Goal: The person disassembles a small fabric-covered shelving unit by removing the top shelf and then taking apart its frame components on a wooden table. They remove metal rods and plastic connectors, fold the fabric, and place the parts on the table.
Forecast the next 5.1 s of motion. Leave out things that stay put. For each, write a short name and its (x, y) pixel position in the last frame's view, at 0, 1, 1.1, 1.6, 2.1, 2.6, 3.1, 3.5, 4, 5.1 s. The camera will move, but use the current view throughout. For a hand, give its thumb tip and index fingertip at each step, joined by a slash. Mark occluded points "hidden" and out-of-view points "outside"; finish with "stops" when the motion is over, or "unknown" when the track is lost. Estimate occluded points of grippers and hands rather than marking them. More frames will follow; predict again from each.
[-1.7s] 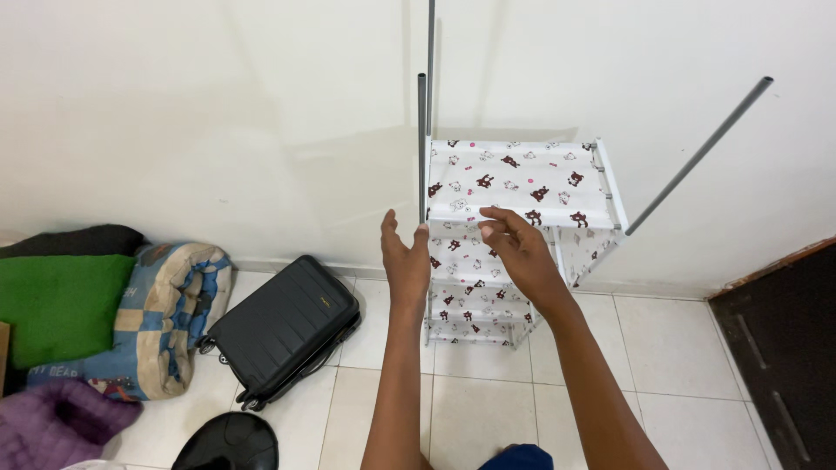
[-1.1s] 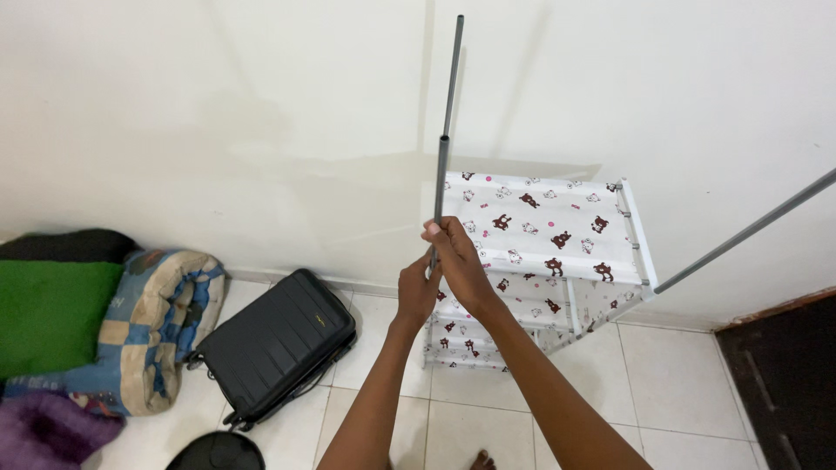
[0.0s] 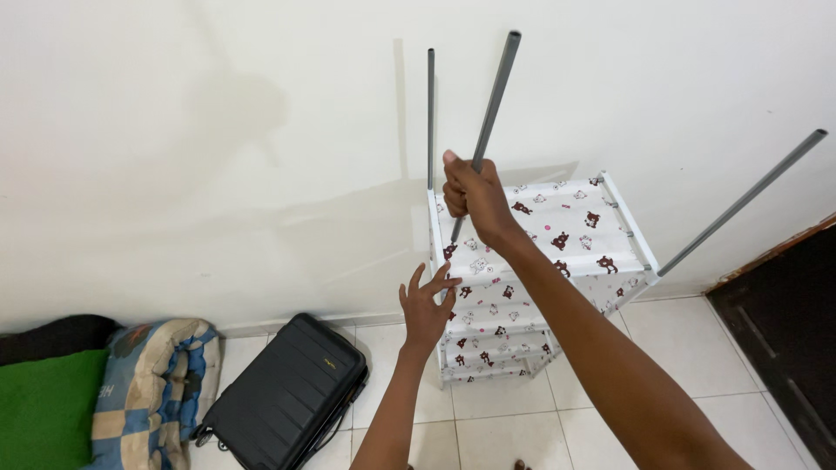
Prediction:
gray metal rod: (482, 142) (474, 149) (466, 146) (440, 139) (440, 137) (447, 135) (447, 134) (569, 169) (770, 398) hidden
left hand: (455, 291)/(459, 284) (443, 228)/(427, 203) (445, 229)/(430, 203) (440, 227)/(424, 201) (441, 223)/(426, 197) (439, 216)/(425, 193) (438, 217)/(422, 194) (497, 223)/(506, 213) (666, 320)/(685, 292) outside
right hand: (450, 154)/(470, 190) (452, 154)/(451, 144) (443, 152)/(440, 143) (425, 157)/(413, 145) (418, 142)/(418, 162) (424, 143)/(422, 147) (426, 138)/(427, 138) (541, 160)/(532, 161) outside unknown

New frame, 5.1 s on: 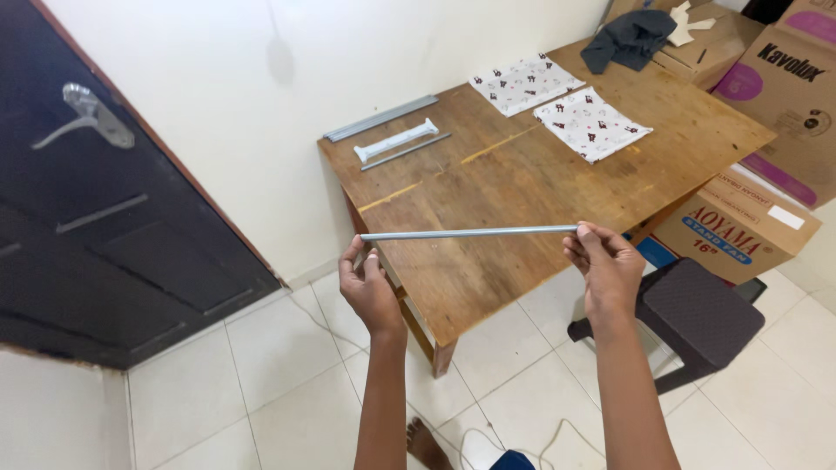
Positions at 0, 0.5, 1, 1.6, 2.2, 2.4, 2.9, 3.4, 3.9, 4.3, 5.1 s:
gray metal rod: (470, 232) (444, 155) (424, 148) (412, 147) (396, 130) stops
left hand: (369, 255)/(359, 236) (387, 186)/(363, 174) (379, 180)/(365, 174) (372, 178)/(361, 176) (354, 184)/(345, 182) (326, 177)/(325, 182) (125, 376)/(74, 395) outside outside outside outside
right hand: (585, 227)/(583, 224) (517, 165)/(529, 155) (480, 142)/(481, 135) (461, 140)/(460, 134) (470, 132)/(470, 121) (430, 108)/(440, 98) (232, 193)/(210, 176) outside outside outside unknown

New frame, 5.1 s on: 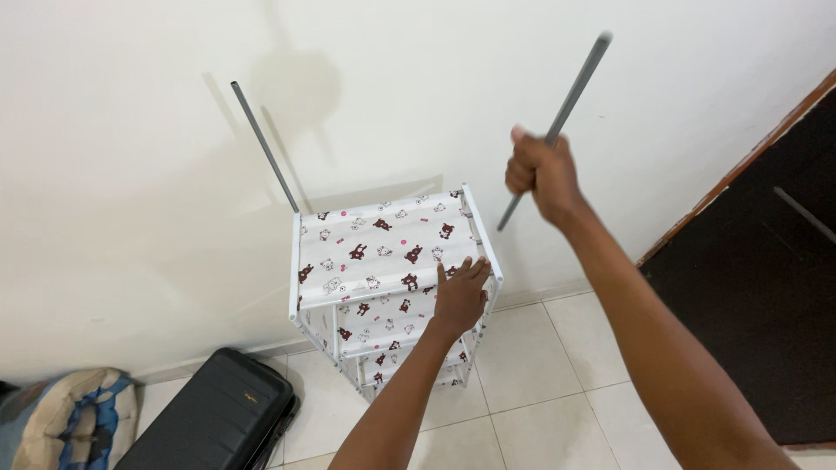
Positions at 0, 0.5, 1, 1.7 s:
gray metal rod: (553, 134) (567, 204) (509, 282) outside
left hand: (483, 294)/(487, 264) (466, 264)/(481, 258) (425, 259)/(405, 265) (641, 357)/(651, 344)
right hand: (517, 127)/(545, 163) (565, 167)/(565, 214) (583, 284)/(618, 289) outside

